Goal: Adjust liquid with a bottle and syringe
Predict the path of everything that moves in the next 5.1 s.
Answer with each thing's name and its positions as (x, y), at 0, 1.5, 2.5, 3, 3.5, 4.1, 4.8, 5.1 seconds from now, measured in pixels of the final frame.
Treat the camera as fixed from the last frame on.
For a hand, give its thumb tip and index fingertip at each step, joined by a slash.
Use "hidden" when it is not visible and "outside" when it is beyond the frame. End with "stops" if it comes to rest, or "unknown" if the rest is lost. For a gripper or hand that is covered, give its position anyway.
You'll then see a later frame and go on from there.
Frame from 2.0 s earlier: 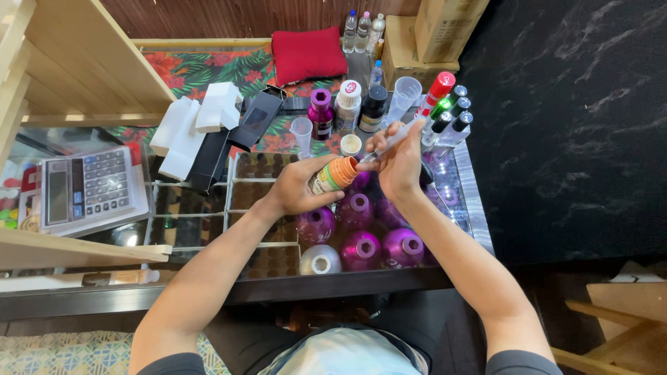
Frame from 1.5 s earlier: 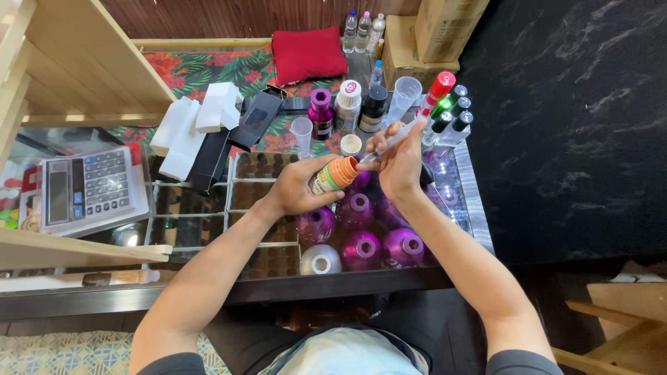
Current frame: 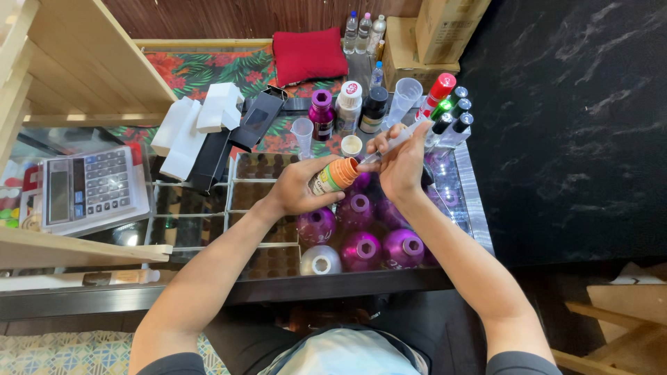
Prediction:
clear syringe with long needle: (394, 141) (391, 137) (409, 130) (410, 129) (401, 121) (395, 123) stops
left hand: (345, 196)/(342, 159) (343, 194)/(340, 156) (345, 192)/(336, 151) (299, 146)/(287, 130) (309, 146)/(304, 120) (287, 139)/(309, 132) stops
right hand: (432, 123)/(392, 134) (412, 117)/(397, 121) (439, 119)/(424, 117) (441, 117)/(426, 115) (422, 117)/(429, 108) (401, 121)/(442, 107) (410, 119)/(434, 101) (411, 120)/(431, 103)

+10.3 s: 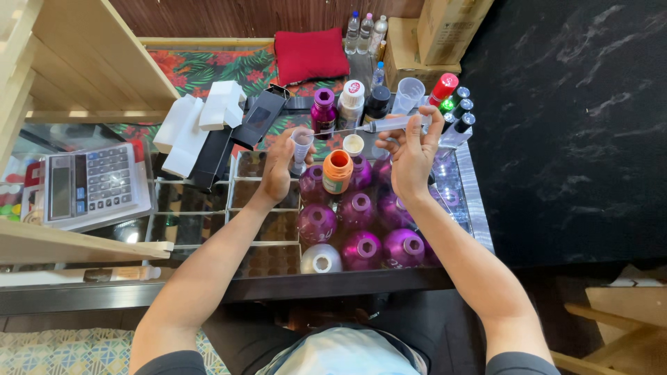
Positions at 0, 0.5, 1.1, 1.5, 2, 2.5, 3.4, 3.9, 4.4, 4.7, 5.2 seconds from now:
orange bottle: (337, 173) (337, 173) (337, 173) (337, 173) (337, 173) (336, 171) (312, 165) stops
small clear measuring cylinder: (301, 146) (302, 146) (300, 138) (300, 135) stops
left hand: (290, 140)/(311, 134) (289, 139)/(310, 132) (293, 139)/(304, 122) (306, 145)/(299, 121) (301, 147)/(290, 117) (346, 188)/(339, 143) (321, 177)/(327, 162) (321, 179)/(328, 164) (321, 178)/(327, 165) (321, 177)/(327, 164) (324, 175)/(328, 156)
right hand: (420, 118)/(422, 108) (420, 118)/(421, 108) (419, 119)/(420, 107) (419, 118)/(422, 106) (421, 117)/(424, 104) (423, 117)/(427, 103) (434, 117)/(440, 109) (432, 116)/(440, 110) (432, 117)/(439, 108) (432, 118)/(440, 109) (388, 121)/(388, 104)

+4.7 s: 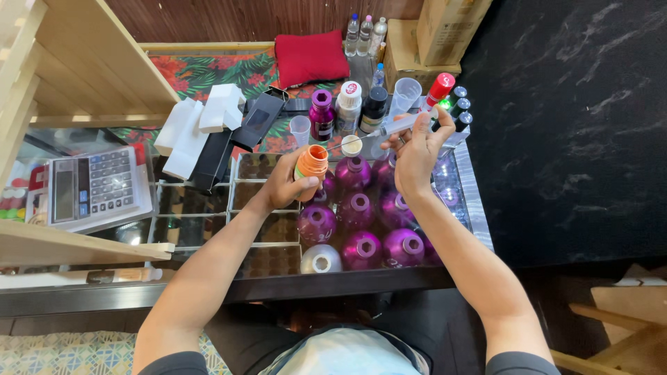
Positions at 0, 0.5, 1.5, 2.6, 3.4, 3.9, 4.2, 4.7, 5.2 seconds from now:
orange bottle: (311, 166) (311, 165) (323, 174) (329, 176) stops
clear syringe with long needle: (402, 124) (389, 125) hidden hidden hidden hidden (378, 158) stops
left hand: (319, 178)/(325, 165) (322, 176)/(326, 157) (334, 183)/(336, 149) (336, 186)/(339, 149) (337, 182)/(343, 155) (328, 159)/(346, 153) (327, 162)/(342, 150) (326, 163)/(324, 154) (324, 160)/(316, 156)
right hand: (429, 118)/(437, 109) (385, 121)/(385, 105) (351, 157)/(353, 149) (353, 154)/(358, 152) (332, 170)/(330, 168) (332, 173)/(326, 152) (338, 168)/(324, 154) (338, 167)/(321, 156) (338, 162)/(322, 157)

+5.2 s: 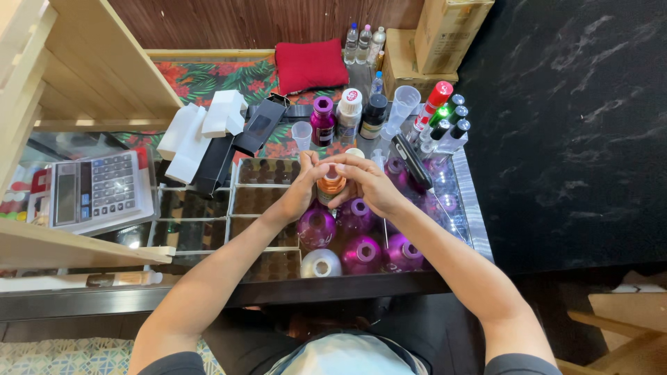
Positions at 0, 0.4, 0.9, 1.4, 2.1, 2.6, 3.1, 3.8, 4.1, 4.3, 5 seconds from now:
white screw cap: (354, 154) (354, 154) (354, 154) (354, 154) (353, 158) (350, 151) (335, 167) (333, 172) stops
left hand: (325, 165)/(317, 161) (334, 175)/(320, 163) (326, 169)/(317, 160) (328, 163)/(318, 157) (350, 203)/(347, 177) (349, 203)/(345, 178) (356, 205)/(348, 186) (348, 200)/(346, 180) (349, 196)/(346, 181) (351, 203)/(344, 183) (349, 203)/(342, 184)
right hand: (340, 167)/(323, 162) (334, 172)/(321, 162) (339, 172)/(323, 162) (338, 165)/(327, 161) (362, 162)/(358, 155) (350, 156)/(357, 153) (331, 184)/(337, 160) (329, 192)/(339, 168) (331, 190)/(340, 170) (328, 186)/(337, 171) (324, 191)/(328, 159)

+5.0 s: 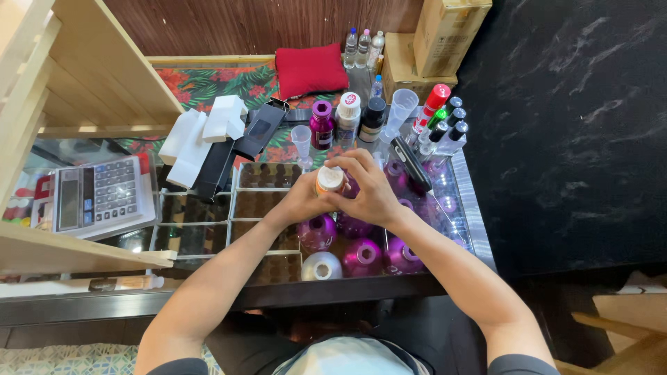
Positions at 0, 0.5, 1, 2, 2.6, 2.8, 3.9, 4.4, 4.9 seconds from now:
orange bottle: (330, 185) (328, 186) (328, 186) (329, 185) (330, 188) (330, 187) (343, 160) (307, 150) (290, 121)
small clear measuring cylinder: (302, 144) (302, 144) (302, 144) (302, 144) (302, 144) (302, 144) (301, 144) (290, 158) (291, 151)
white screw cap: (331, 177) (331, 176) (331, 176) (331, 178) (333, 181) (334, 180) (344, 147) (307, 134) (292, 111)
left hand: (348, 205)/(341, 186) (344, 199)/(339, 187) (347, 203)/(339, 187) (343, 196)/(345, 170) (350, 202)/(348, 168) (350, 205)/(349, 167) (312, 163)/(296, 160) (301, 180)/(286, 174) (305, 168)/(291, 162)
right hand: (323, 193)/(327, 162) (325, 192)/(332, 168) (327, 196)/(342, 152) (321, 191)/(333, 163) (323, 195)/(332, 168) (322, 192)/(334, 168) (339, 177)/(342, 137) (318, 162)/(299, 131) (302, 141)/(286, 107)

